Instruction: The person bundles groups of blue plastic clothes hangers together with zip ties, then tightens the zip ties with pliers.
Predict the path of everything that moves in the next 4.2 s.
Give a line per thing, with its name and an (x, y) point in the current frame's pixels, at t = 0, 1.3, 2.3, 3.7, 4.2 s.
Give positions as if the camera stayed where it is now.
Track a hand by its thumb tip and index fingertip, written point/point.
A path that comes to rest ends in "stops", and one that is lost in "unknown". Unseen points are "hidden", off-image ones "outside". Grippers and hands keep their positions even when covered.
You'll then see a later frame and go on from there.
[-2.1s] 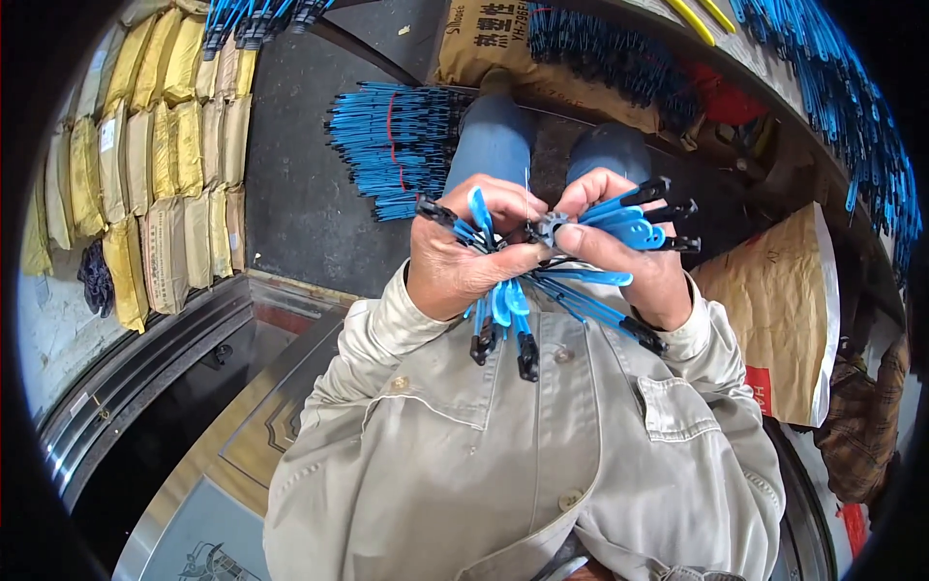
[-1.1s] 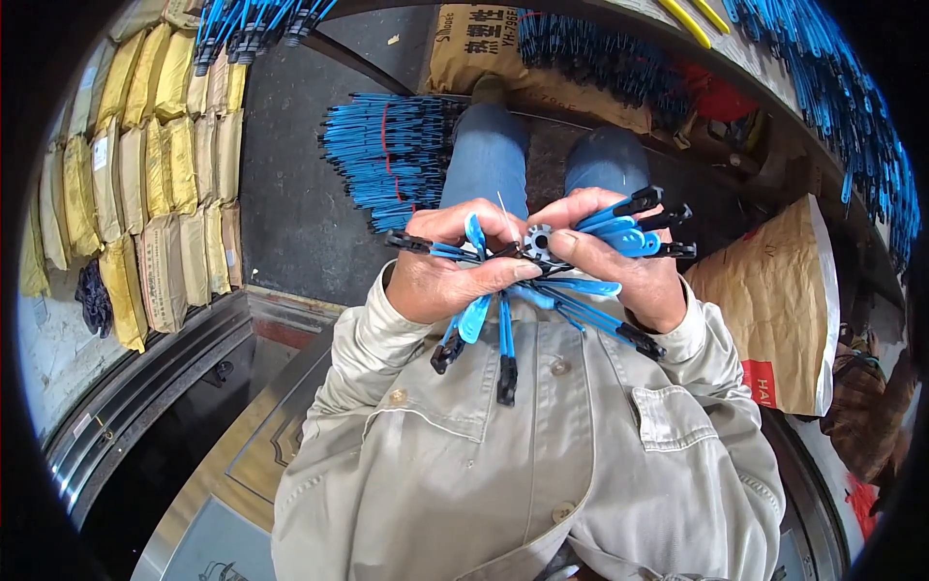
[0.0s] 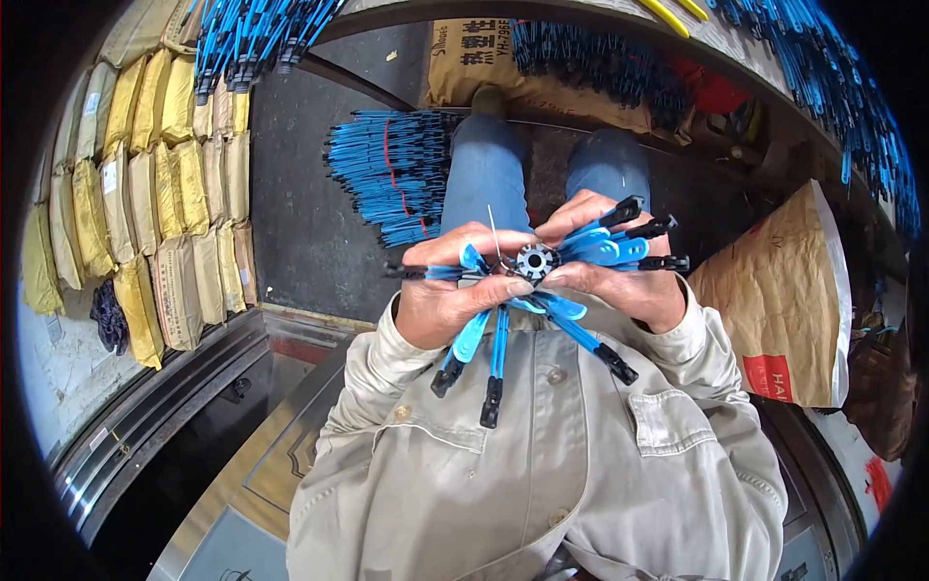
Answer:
blue rib assembly with grey hub: (534, 270) (541, 303) (483, 183) (509, 269) (494, 302)
left hand: (524, 290)/(526, 243) (512, 297)/(515, 286) (485, 247)/(431, 182) (523, 295)/(511, 236) (519, 330)/(503, 276)
right hand: (548, 289)/(552, 244) (559, 316)/(546, 275) (488, 185)/(502, 153) (560, 303)/(546, 228) (511, 318)/(511, 300)

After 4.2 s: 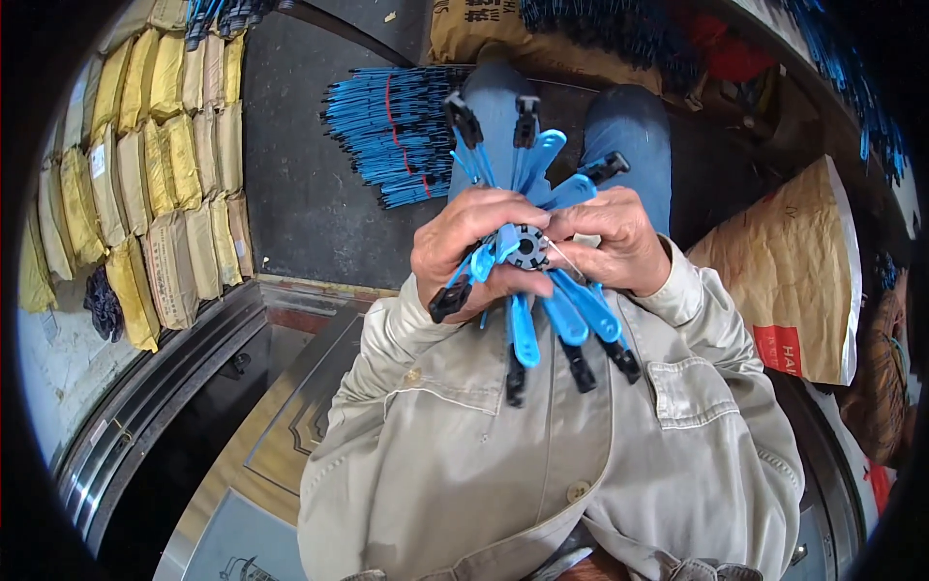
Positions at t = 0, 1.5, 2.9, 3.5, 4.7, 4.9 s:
blue rib assembly with grey hub: (525, 247) (513, 184) (518, 246) (522, 252) (504, 232) (505, 231)
yellow-handled pliers: hidden outside (623, 171) (609, 192) (638, 190) (627, 208)
left hand: (553, 279)/(538, 217) (549, 209)/(540, 179) (544, 264)/(548, 227) (546, 271)/(550, 229) (537, 240)/(551, 197) (531, 243)/(550, 195)
right hand: (543, 267)/(542, 247) outside (707, 147)/(648, 84) (703, 161)/(647, 94) (652, 123)/(650, 112) (650, 153)/(640, 139)

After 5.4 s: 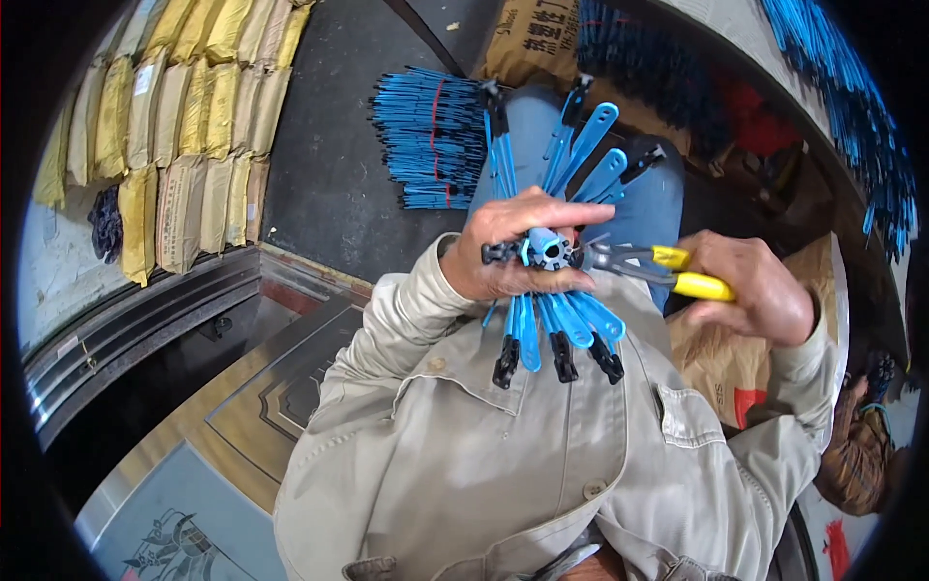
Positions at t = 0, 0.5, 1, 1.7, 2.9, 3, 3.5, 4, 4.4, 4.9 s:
blue rib assembly with grey hub: (549, 250) (554, 237) (557, 235) (546, 221) (520, 260) (520, 255) (547, 259) (543, 245) (554, 227) (546, 209)
yellow-handled pliers: (660, 267) (649, 263) (647, 262) (629, 254) (610, 241) (604, 249) (653, 283) (635, 274) (626, 235) (627, 227)
left hand: (578, 285)/(597, 225) (589, 297)/(603, 229) (580, 299)/(606, 228) (585, 296)/(595, 206) (562, 327)/(585, 213) (565, 324)/(586, 208) (576, 322)/(604, 220) (576, 318)/(596, 236) (600, 275)/(589, 205) (597, 258)/(582, 190)
right hand: (692, 288)/(693, 266) (672, 293)/(682, 234) (669, 294)/(670, 234) (641, 282)/(648, 265) (645, 246)/(608, 223) (643, 253)/(611, 233) (679, 341)/(671, 310) (667, 346)/(646, 283) (626, 249)/(643, 203) (633, 239)/(640, 206)

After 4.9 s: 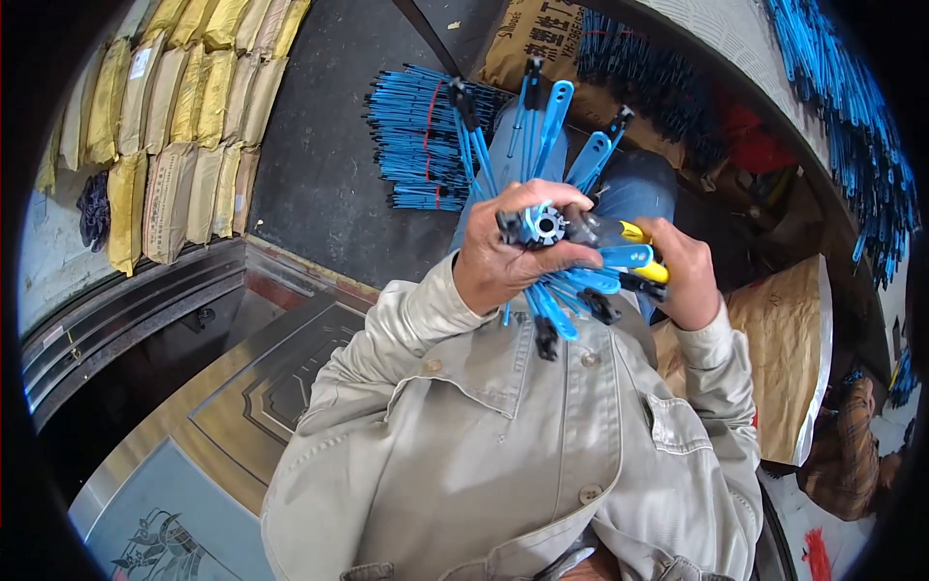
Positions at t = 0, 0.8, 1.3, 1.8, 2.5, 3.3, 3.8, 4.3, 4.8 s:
blue rib assembly with grey hub: (544, 227) (546, 253) (536, 187) (296, 35) outside hidden hidden hidden hidden
yellow-handled pliers: (621, 245) (661, 268) (630, 237) (744, 38) (725, 30) (746, 33) stops
left hand: (592, 277)/(582, 209) (557, 327)/(583, 243) (574, 244)/(580, 186) (280, 27)/(248, 2) unknown
right hand: (626, 256)/(635, 224) (701, 294)/(678, 255) (642, 271)/(635, 215) (748, 69)/(773, 37) (730, 62)/(759, 34) (683, 99)/(682, 87) (610, 221)/(622, 213) (604, 245)/(610, 234) (595, 240)/(601, 233)

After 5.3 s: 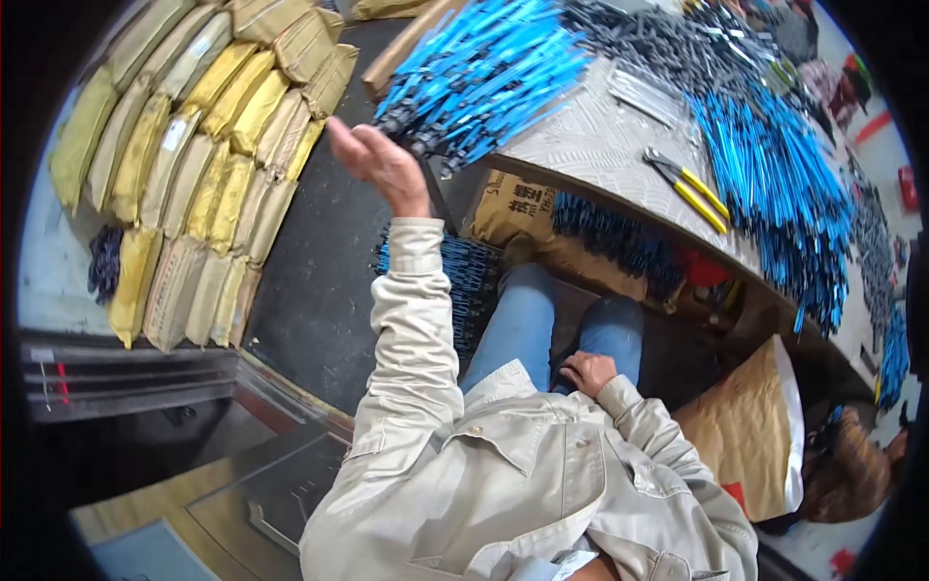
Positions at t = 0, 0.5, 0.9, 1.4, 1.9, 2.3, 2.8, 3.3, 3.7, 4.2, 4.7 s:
red plastic tie string: hidden hidden hidden hidden hidden (666, 324) (683, 334) (650, 356) (603, 370) (562, 311) (465, 297)
left hand: (367, 124)/(333, 117) (390, 118)/(370, 111) (420, 167)/(379, 145) (505, 308)/(493, 279) (510, 303)/(504, 277) (510, 307)/(503, 282) (509, 307)/(502, 282) (599, 384)/(622, 367) (552, 416)/(559, 414) (416, 372)/(454, 343) (348, 293)/(374, 280)
right hand: (563, 371)/(567, 367) (553, 366)/(557, 365) (609, 310)/(607, 307) (676, 294)/(682, 290) (661, 311)/(668, 307) (661, 337)/(659, 334) (675, 343)/(673, 342) (615, 416)/(612, 414) (664, 329)/(647, 318) (528, 335)/(500, 334) (570, 288)/(530, 285)

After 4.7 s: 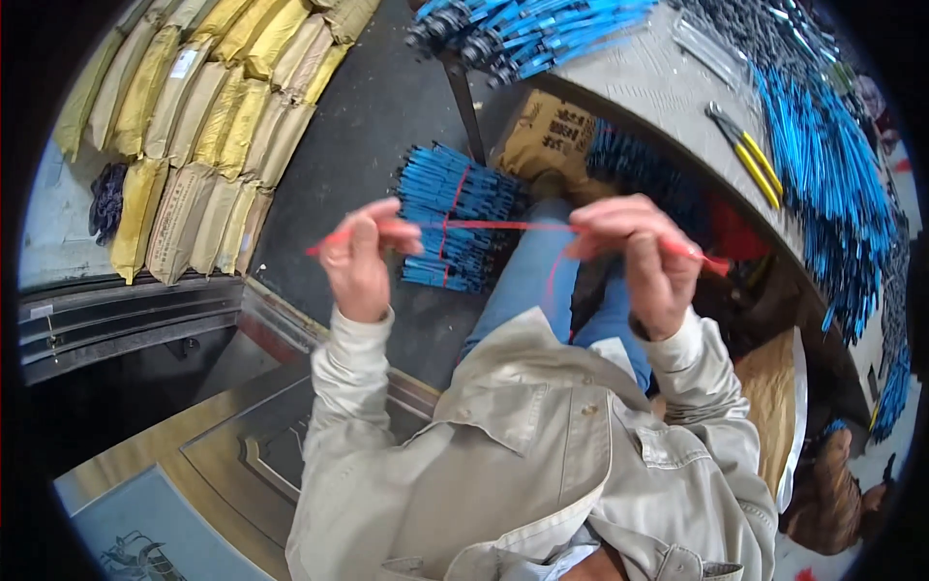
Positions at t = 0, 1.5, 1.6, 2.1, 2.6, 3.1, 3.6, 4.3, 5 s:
bundle of blue rib assemblies: (523, 29) (572, 33) (573, 35) (578, 33) (594, 37) (611, 94) outside (445, 238) (453, 393)
red plastic tie string: (508, 225) (523, 9) (523, 8) outside outside (595, 202) outside (665, 218) (567, 279)
left hand: (365, 213)/(397, 201) (409, 45)/(407, 67) (409, 35)/(411, 60) (457, 11)/(461, 36) (525, 1)/(531, 17) (533, 64)/(555, 59) unknown
right hand: (639, 230)/(588, 220) outside outside outside (634, 52)/(634, 58) (674, 102)/(656, 95) unknown

